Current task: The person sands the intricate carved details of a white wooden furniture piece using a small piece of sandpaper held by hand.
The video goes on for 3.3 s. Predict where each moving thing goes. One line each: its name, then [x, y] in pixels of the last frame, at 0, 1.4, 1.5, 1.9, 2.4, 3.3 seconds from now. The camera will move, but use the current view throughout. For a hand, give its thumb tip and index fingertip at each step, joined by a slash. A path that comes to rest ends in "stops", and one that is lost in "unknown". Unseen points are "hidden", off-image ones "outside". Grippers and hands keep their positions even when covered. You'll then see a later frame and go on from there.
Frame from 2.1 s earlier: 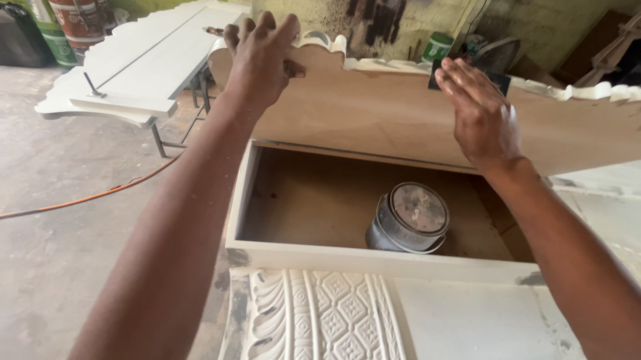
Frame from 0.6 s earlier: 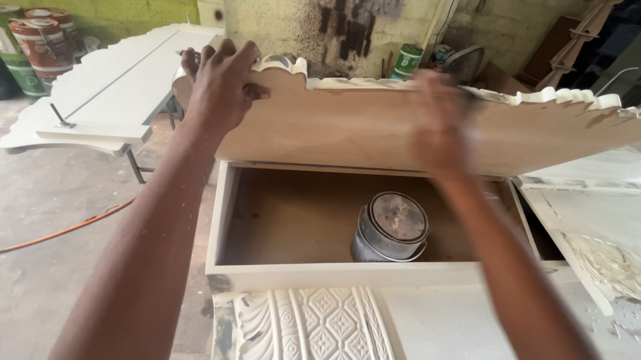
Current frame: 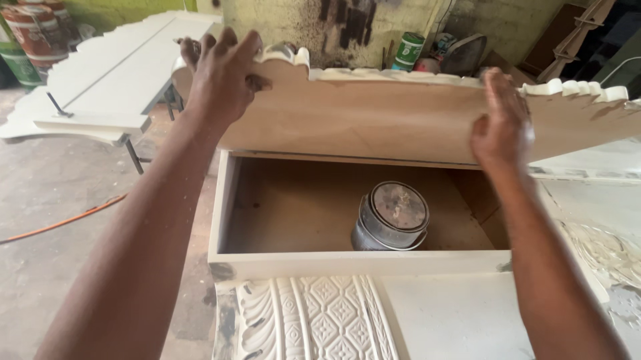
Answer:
small black sandpaper piece: [515, 100] [376, 84] [446, 95] [370, 94] [459, 107] [389, 103]
white carved wooden lid panel: [401, 116] [417, 119] [411, 119] [412, 120] [398, 122] [414, 129]
left hand: [265, 82]/[259, 48] [276, 84]/[265, 52] [272, 86]/[261, 54] [271, 89]/[261, 52] [264, 93]/[259, 61] [269, 102]/[260, 63]
right hand: [472, 109]/[472, 66] [365, 116]/[353, 75] [408, 120]/[399, 78] [346, 120]/[345, 80] [417, 117]/[424, 73] [371, 131]/[351, 93]

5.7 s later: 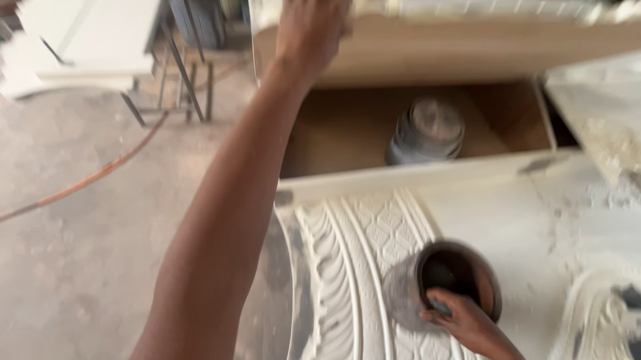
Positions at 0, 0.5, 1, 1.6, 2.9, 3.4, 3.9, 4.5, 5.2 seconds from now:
small black sandpaper piece: [441, 306] hidden hidden hidden [385, 227] [392, 217] [386, 216] [401, 205] [401, 208]
white carved wooden lid panel: [451, 42] [486, 45] [473, 124] [395, 154] [385, 130] [416, 129] [427, 132] [442, 141] [452, 145]
dark open metal can: [443, 286] [441, 281] [461, 287] [452, 298] [510, 212] stops
left hand: [347, 33]/[342, 3] [352, 60]/[334, 34] [346, 169]/[352, 164] [315, 225]/[335, 208] [424, 211]/[427, 213] [444, 204]/[441, 207] [443, 207]/[440, 210] [449, 209]/[447, 212] [453, 216]/[450, 216]
right hand: [422, 313]/[428, 299] [418, 296]/[415, 279] [492, 340]/[456, 304] outside/[449, 322] [370, 226]/[388, 216] [392, 220]/[393, 210] [395, 230]/[399, 212] [394, 205]/[405, 199] [399, 209]/[409, 203]

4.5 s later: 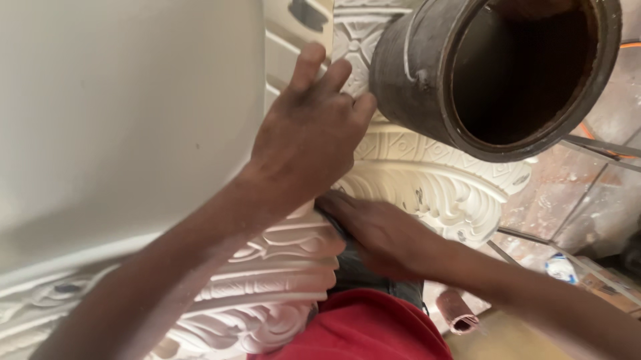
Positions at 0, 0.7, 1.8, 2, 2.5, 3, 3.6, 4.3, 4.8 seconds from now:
small black sandpaper piece: [333, 218] [344, 224] [327, 200] [353, 209] [328, 199] [344, 216] [351, 212] [339, 177] [354, 191]
white carved wooden lid panel: [140, 110] [150, 82] [146, 79] [143, 83] [151, 76] [151, 84] [143, 100] [131, 93] [125, 91]
left hand: [341, 117]/[346, 119] [362, 116]/[360, 120] [352, 115]/[343, 128] [352, 121]/[344, 133] [355, 110]/[347, 122] [363, 117]/[349, 130] [358, 120]/[345, 133] [347, 102]/[356, 94] [341, 92]/[354, 82]
right hand: [338, 239]/[316, 204] [350, 234]/[319, 190] [334, 214]/[308, 174] [372, 232]/[328, 172] [329, 208]/[311, 173] [365, 240]/[339, 187] [349, 229]/[335, 183] [342, 175]/[338, 155] [374, 189]/[361, 174]

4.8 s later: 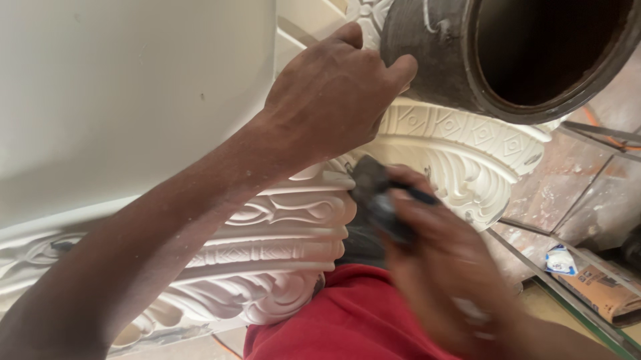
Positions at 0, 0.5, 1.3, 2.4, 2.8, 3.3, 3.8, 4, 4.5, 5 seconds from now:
small black sandpaper piece: [381, 195] [379, 211] [365, 204] [371, 191] [376, 204] [372, 297] [397, 292] [392, 272] [384, 285] [383, 258]
white carved wooden lid panel: [145, 90] [169, 101] [202, 133] [169, 130] [118, 133] [19, 149] [24, 164] [24, 177] [74, 215] [101, 146]
left hand: [368, 89]/[383, 79] [373, 93]/[379, 88] [369, 69]/[356, 63] [369, 56]/[376, 48] [367, 60]/[381, 36] [375, 136]/[391, 132] [382, 152]/[401, 145] [393, 149]/[417, 129] [392, 144]/[417, 129] [381, 87]/[412, 56]
right hand: [404, 194]/[388, 177] [372, 232]/[356, 186] [368, 217]/[348, 166] [364, 208]/[353, 198] [371, 250]/[353, 212] [361, 345]/[386, 270] [386, 331]/[374, 291] [379, 317]/[375, 282] [382, 343]/[377, 265] [378, 295]/[379, 290]

